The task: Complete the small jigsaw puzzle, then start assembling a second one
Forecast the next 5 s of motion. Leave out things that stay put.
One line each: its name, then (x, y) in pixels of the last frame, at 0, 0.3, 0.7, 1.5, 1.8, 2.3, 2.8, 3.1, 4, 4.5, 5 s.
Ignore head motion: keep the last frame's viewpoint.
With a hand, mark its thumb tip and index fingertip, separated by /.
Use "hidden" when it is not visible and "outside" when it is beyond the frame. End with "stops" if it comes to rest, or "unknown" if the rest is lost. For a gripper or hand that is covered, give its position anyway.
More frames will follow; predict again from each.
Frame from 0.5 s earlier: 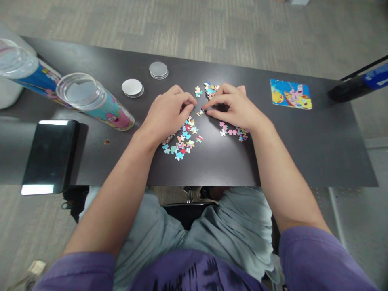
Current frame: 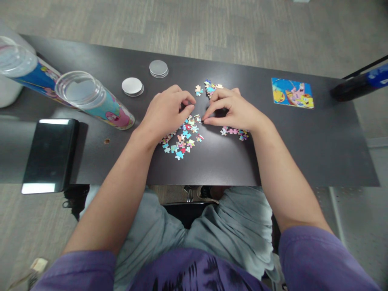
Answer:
small multicolored puzzle piece: (198, 119) (198, 119) (200, 122) (200, 129) stops
yellow and blue puzzle piece: (198, 88) (198, 88) (198, 88) (198, 88) (198, 88) (198, 88) (198, 88) (196, 98) (196, 106) (198, 118) hidden
teal puzzle piece: (199, 93) (199, 93) (199, 93) (199, 93) (199, 93) (202, 95) (202, 108) (206, 112) (217, 116) stops
left hand: (189, 108)/(194, 107) (190, 113)/(194, 107) (193, 118)/(194, 108) (191, 115)/(193, 108) (189, 110)/(193, 103) (198, 110)/(201, 103) (196, 104)/(206, 98) (191, 104)/(201, 99) (190, 99)/(194, 99) (196, 118)/(194, 104) (193, 110)/(194, 105)
right hand: (203, 121)/(203, 122) (202, 118)/(198, 114) (200, 121)/(200, 120) (201, 127)/(202, 127) (216, 95)/(214, 94) (214, 99)/(210, 97) (208, 107)/(204, 108) (208, 109)/(205, 109) (217, 107)/(217, 105) (214, 112)/(222, 108) (221, 98)/(223, 98)

